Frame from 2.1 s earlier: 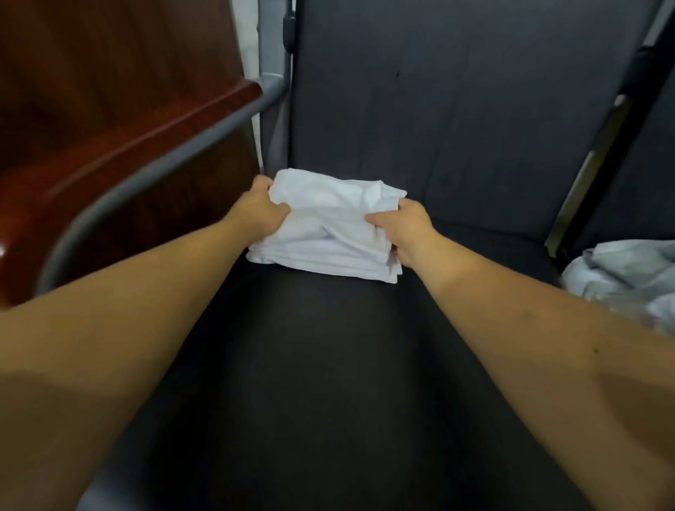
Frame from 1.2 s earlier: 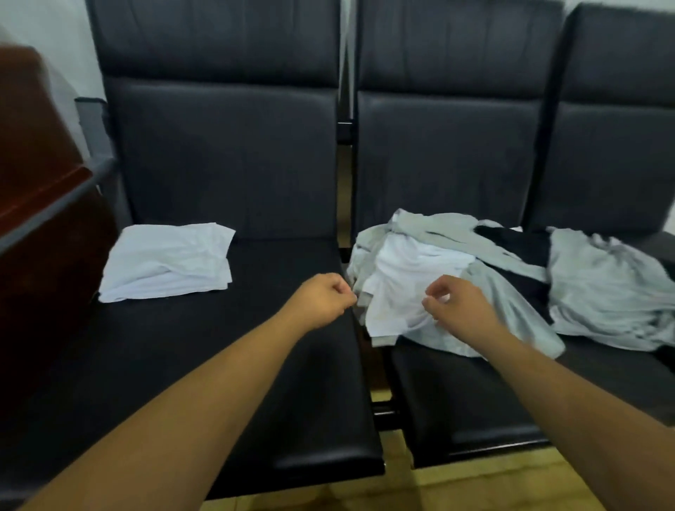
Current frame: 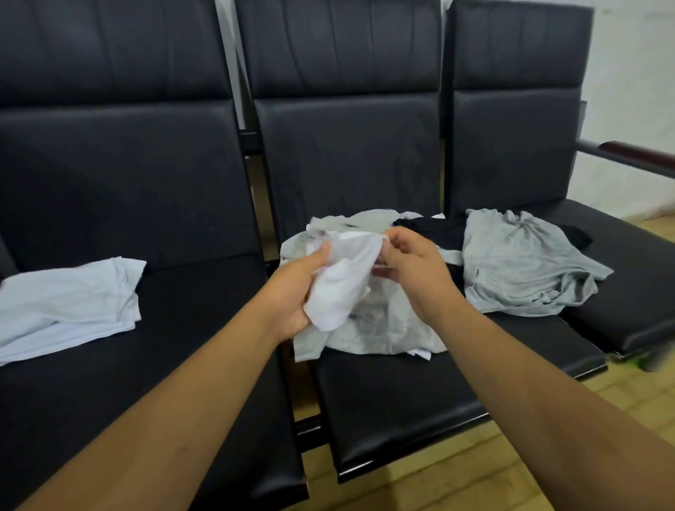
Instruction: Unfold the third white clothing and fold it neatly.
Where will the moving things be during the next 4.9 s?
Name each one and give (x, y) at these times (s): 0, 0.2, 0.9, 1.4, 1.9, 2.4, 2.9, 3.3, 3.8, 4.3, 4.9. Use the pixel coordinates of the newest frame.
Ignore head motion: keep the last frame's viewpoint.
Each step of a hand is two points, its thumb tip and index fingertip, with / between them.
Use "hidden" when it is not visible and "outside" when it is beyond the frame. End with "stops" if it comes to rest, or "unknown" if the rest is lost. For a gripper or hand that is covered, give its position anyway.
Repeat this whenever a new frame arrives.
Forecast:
white garment: (343, 278) (350, 303) (279, 342) (161, 381) (134, 372) (128, 368) (86, 149) (86, 312) (144, 414) (122, 427) (103, 421)
left hand: (332, 242)/(351, 253) (325, 247)/(362, 264) (263, 290)/(277, 276) (126, 339)/(138, 302) (30, 307)/(33, 320) (69, 303)/(80, 309) outside (22, 343)/(50, 291) (124, 416)/(124, 384) outside outside/(153, 472)
right hand: (377, 243)/(372, 255) (354, 287)/(343, 285) (282, 273)/(278, 262) (166, 313)/(149, 328) (174, 284)/(171, 287) (144, 272)/(144, 274) outside (143, 271)/(135, 267) (190, 385)/(200, 364) (249, 361)/(246, 366) (237, 372)/(244, 358)

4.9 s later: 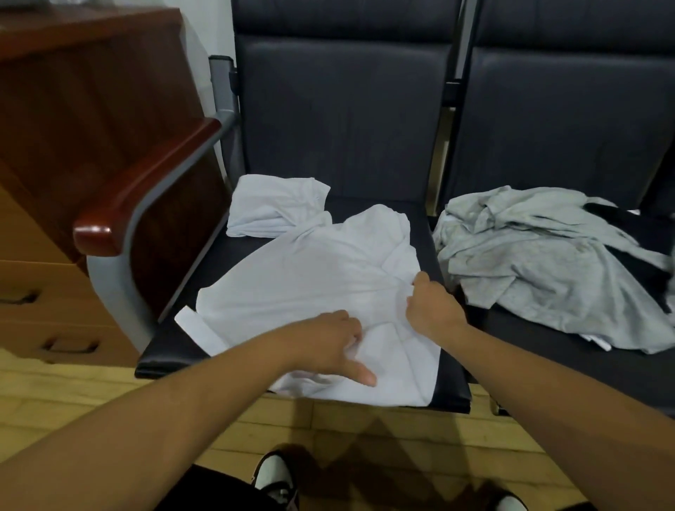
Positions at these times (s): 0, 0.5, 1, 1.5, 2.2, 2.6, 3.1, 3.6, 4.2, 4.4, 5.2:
white garment: (327, 295) (335, 335) (347, 321) (348, 326) (361, 276) (367, 255) (360, 256) (344, 95) (337, 293) (344, 305) (350, 286)
left hand: (376, 375)/(359, 343) (367, 310)/(361, 313) (283, 285)/(269, 280) (318, 263)/(294, 270) (241, 141)/(239, 130) (201, 97)/(198, 73) (217, 133)/(215, 119) outside/(165, 2) (198, 262)/(192, 265) (214, 282)/(209, 284) (275, 235)/(252, 239)
right hand: (414, 297)/(419, 288) (443, 293)/(437, 293) (442, 269)/(444, 279) (414, 295)/(416, 293) (504, 147)/(471, 162) (523, 128)/(512, 132) (482, 147)/(481, 147) (514, 45)/(515, 38) (467, 270)/(474, 271) (467, 293)/(467, 294) (442, 259)/(442, 251)

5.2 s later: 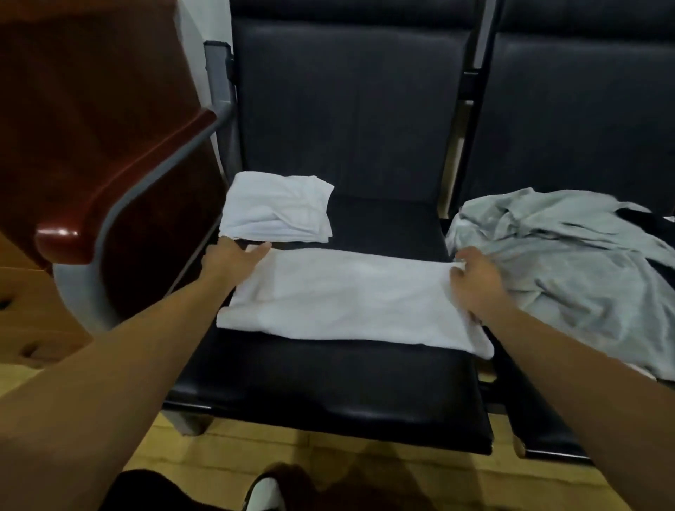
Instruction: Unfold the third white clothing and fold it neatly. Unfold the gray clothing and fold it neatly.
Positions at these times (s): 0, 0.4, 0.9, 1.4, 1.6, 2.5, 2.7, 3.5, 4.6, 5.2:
white garment: (353, 298) (344, 297) (289, 299) (356, 314) (359, 314) (348, 254) (322, 235) (282, 200) (275, 194) (275, 194)
gray tank top: (572, 218) (572, 218) (572, 218) (572, 218) (572, 218) (572, 218) (572, 218) (572, 218) (590, 210) outside
left hand: (271, 240)/(246, 243) (269, 273)/(247, 259) (186, 248)/(171, 236) (391, 292)/(372, 279) (344, 268)/(338, 274) (330, 225)/(342, 224) (295, 203)/(302, 198) (236, 190)/(228, 185) (562, 225)/(550, 219) outside
right hand: (458, 269)/(457, 260) (371, 296)/(378, 278) (294, 306)/(303, 280) (402, 262)/(377, 287) (381, 294)/(384, 288) (376, 249)/(351, 250) (361, 211)/(335, 214) (330, 210)/(332, 205) (601, 230)/(598, 223) outside

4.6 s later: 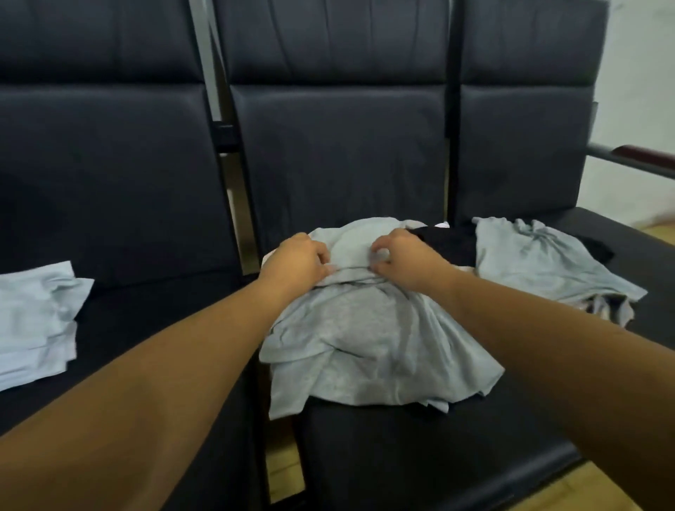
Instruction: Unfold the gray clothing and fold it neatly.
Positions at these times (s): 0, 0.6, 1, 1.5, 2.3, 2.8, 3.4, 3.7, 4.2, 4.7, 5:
gray tank top: (356, 244) (370, 164) (313, 223) (211, 311) (142, 393) (163, 399) (188, 422) (206, 435) (170, 462) (65, 388) (55, 400)
left hand: (337, 267)/(328, 262) (327, 91)/(332, 111) outside/(267, 13) outside outside outside outside (70, 443)/(52, 456) outside/(1, 439) outside unknown
right hand: (373, 261)/(373, 252) (434, 71)/(423, 83) (348, 157)/(369, 133) (237, 243)/(265, 248) (50, 326)/(67, 278) (166, 375)/(209, 352) (231, 390)/(221, 367) (202, 369)/(212, 384) (219, 367)/(198, 377) (250, 211)/(226, 210) (254, 142)/(234, 147)

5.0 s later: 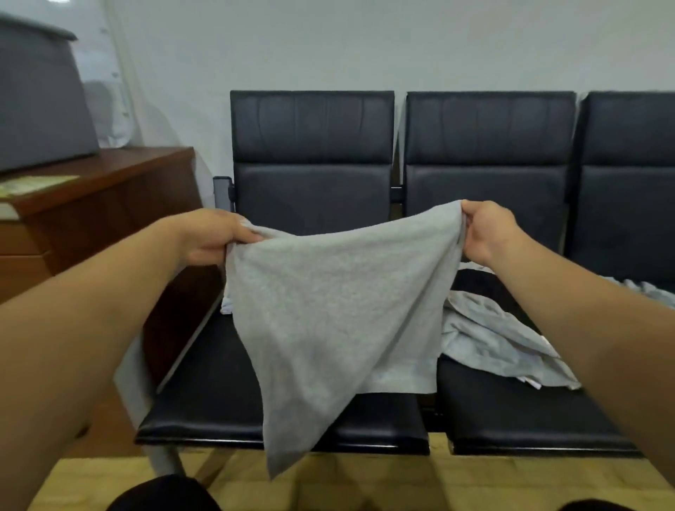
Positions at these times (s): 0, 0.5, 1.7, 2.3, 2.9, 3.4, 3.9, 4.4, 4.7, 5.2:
gray tank top: (332, 311) (339, 313) (329, 225) (316, 334) (318, 370) (325, 385) (319, 382) (315, 357) (314, 350) (318, 368)
left hand: (263, 238)/(266, 240) (232, 237)/(229, 232) (237, 130)/(228, 139) (195, 369)/(199, 365) (231, 346)/(223, 350) (311, 316)/(302, 292) (286, 290)/(282, 289) (257, 264)/(248, 263) (251, 270)/(237, 276) (242, 358)/(223, 360)
right hand: (459, 212)/(446, 212) (466, 215)/(461, 216) (422, 153)/(421, 148) (437, 355)/(438, 359) (409, 333)/(407, 342) (366, 300)/(364, 287) (370, 304)/(380, 300) (383, 273)/(390, 276) (384, 266)/(389, 266) (426, 334)/(421, 336)

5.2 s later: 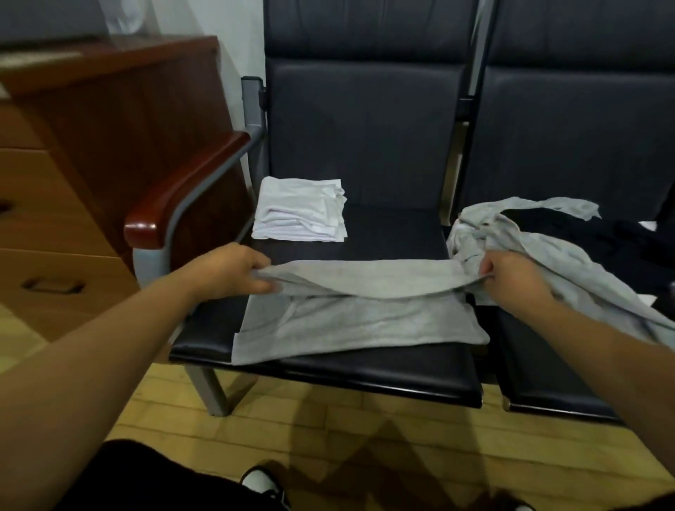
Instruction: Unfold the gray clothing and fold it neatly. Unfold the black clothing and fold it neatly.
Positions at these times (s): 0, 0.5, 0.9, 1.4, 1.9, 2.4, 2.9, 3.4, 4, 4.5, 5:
gray tank top: (361, 306) (363, 310) (362, 311) (353, 311) (332, 301) (377, 302) (386, 301) (381, 278) (393, 206) (398, 217) (407, 208)
left hand: (278, 288)/(258, 287) (239, 327)/(253, 328) (229, 334)/(235, 339) (287, 307)/(259, 295) (250, 259)/(241, 243) (408, 245)/(396, 251) (336, 274)/(324, 277) (375, 249)/(373, 255) (362, 198)/(364, 199) (357, 215)/(355, 205) (505, 202)/(508, 207)
right hand: (489, 280)/(483, 281) (498, 318)/(491, 310) (487, 326)/(481, 317) (369, 323)/(367, 296) (313, 323)/(320, 294) (436, 257)/(398, 279) (424, 300)/(435, 299) (401, 276)/(405, 284) (416, 202)/(417, 205) (427, 216)/(429, 216) (584, 206)/(580, 210)

